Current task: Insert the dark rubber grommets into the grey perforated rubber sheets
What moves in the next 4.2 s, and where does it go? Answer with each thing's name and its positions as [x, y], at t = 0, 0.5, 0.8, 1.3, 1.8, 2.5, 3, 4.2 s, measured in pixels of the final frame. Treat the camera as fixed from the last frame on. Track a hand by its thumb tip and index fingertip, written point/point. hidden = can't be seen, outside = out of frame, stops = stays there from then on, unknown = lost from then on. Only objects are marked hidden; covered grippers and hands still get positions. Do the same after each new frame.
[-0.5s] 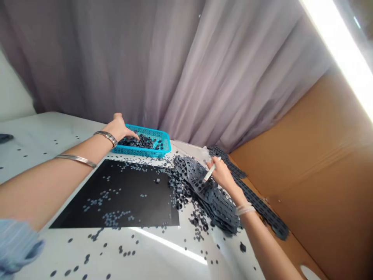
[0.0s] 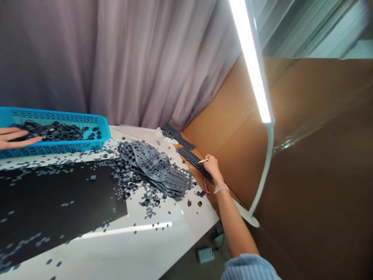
white pen-like tool: [203, 161] [203, 157] [201, 132] [146, 150] [87, 178] [119, 190] [104, 247] [116, 226]
grey rubber sheet with rows of grommets: [196, 163] [201, 160] [194, 147] [94, 168] [13, 210] outside outside outside
right hand: [202, 159]/[202, 161] [204, 153]/[203, 154] [193, 131]/[199, 130] [116, 156]/[136, 150] [61, 191]/[84, 180] [88, 183]/[90, 181] [79, 232]/[62, 233] [97, 206]/[87, 204]

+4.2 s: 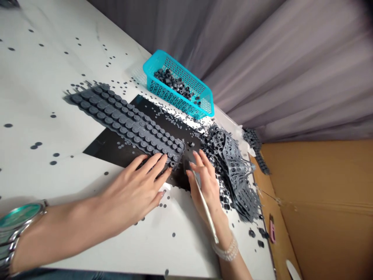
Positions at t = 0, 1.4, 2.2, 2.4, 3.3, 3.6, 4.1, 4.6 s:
white pen-like tool: [205, 205] [193, 201] [202, 196] [187, 196] [193, 210] [186, 210] [198, 203] [179, 201]
left hand: [164, 186]/[169, 169] [164, 191]/[165, 172] [165, 190]/[169, 169] [166, 191]/[165, 172] [161, 191]/[160, 173] [161, 190]/[159, 175] [160, 190]/[163, 170] [161, 189]/[158, 175]
right hand: [190, 171]/[187, 165] [172, 170]/[171, 166] [184, 164]/[183, 160] [167, 166]/[165, 163] [172, 179]/[169, 175] [169, 177]/[163, 173] [179, 171]/[175, 167] [163, 170]/[158, 168]

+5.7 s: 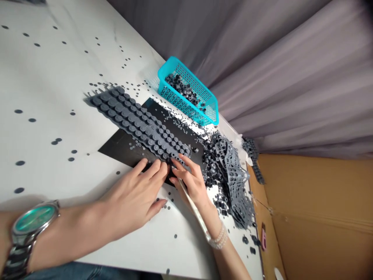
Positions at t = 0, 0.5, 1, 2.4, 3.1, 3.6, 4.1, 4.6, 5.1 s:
white pen-like tool: [194, 208] [193, 205] [201, 219] [191, 213] [196, 199] [193, 199] [209, 193] [195, 209] [198, 197]
grey rubber sheet with rows of grommets: [140, 126] [141, 123] [153, 133] stops
left hand: [166, 195]/[164, 172] [165, 194]/[168, 168] [171, 190]/[178, 164] [172, 196]/[179, 170] [171, 197]/[175, 166] [171, 197]/[172, 167] [170, 196]/[177, 165] stops
right hand: [174, 177]/[170, 172] [186, 170]/[180, 163] [184, 179]/[180, 176] [192, 177]/[188, 172] [181, 168]/[179, 165] [179, 168]/[177, 165] [200, 165]/[197, 162] [179, 175]/[177, 172] [197, 171]/[194, 165]

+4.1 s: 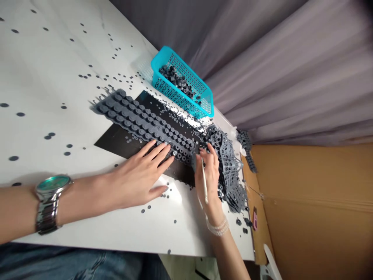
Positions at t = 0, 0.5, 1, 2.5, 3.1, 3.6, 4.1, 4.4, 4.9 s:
white pen-like tool: [205, 180] [192, 195] [194, 185] [190, 193] [182, 193] [206, 179] [186, 179] [182, 177] [214, 172]
grey rubber sheet with rows of grommets: [147, 127] [147, 126] [147, 126] [149, 127] [150, 126] [150, 127] [148, 126] [149, 127] [161, 133]
left hand: [168, 186]/[173, 157] [168, 185]/[172, 157] [167, 185]/[173, 157] [168, 185]/[170, 156] [167, 184]/[168, 154] [167, 184]/[169, 154] [167, 184]/[166, 156] [166, 184]/[168, 155] [167, 181]/[170, 153]
right hand: [196, 156]/[193, 153] [176, 166]/[174, 163] [193, 161]/[190, 156] [176, 164]/[173, 159] [169, 163]/[166, 162] [193, 155]/[191, 150] [169, 154]/[167, 151] [173, 149]/[169, 148] [201, 149]/[198, 148]

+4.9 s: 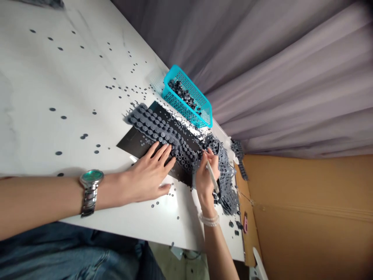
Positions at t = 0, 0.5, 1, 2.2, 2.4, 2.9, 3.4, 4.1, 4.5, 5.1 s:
white pen-like tool: [212, 176] [196, 189] [195, 186] [184, 183] [202, 185] [189, 198] [188, 189] [188, 187] [183, 180] [189, 194]
left hand: [171, 182]/[174, 157] [166, 158]/[175, 151] [167, 174]/[173, 161] [167, 178]/[173, 161] stops
right hand: [202, 155]/[199, 155] [194, 171]/[193, 162] [186, 162]/[186, 155] [186, 160]/[181, 155] [196, 162]/[194, 155] [176, 170]/[174, 168] [189, 164]/[184, 158] [176, 160]/[172, 158] [184, 153]/[180, 149] [175, 166]/[171, 163]

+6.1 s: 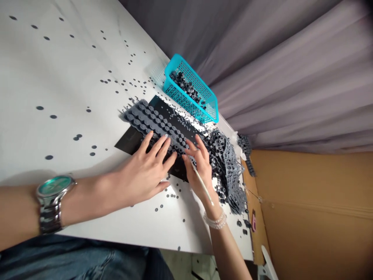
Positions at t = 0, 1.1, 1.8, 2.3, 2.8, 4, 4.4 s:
white pen-like tool: [202, 183] [200, 175] [182, 188] [189, 182] [182, 176] [192, 171] [201, 177]
left hand: [171, 180]/[176, 153] [168, 179]/[170, 152] [169, 179]/[168, 153] [168, 180]/[165, 155] [168, 179]/[167, 153] stops
right hand: [186, 156]/[183, 151] [190, 150]/[188, 139] [176, 156]/[170, 153] [175, 155]/[170, 151] [172, 148]/[166, 146] [189, 142]/[184, 132] [186, 150]/[182, 144]

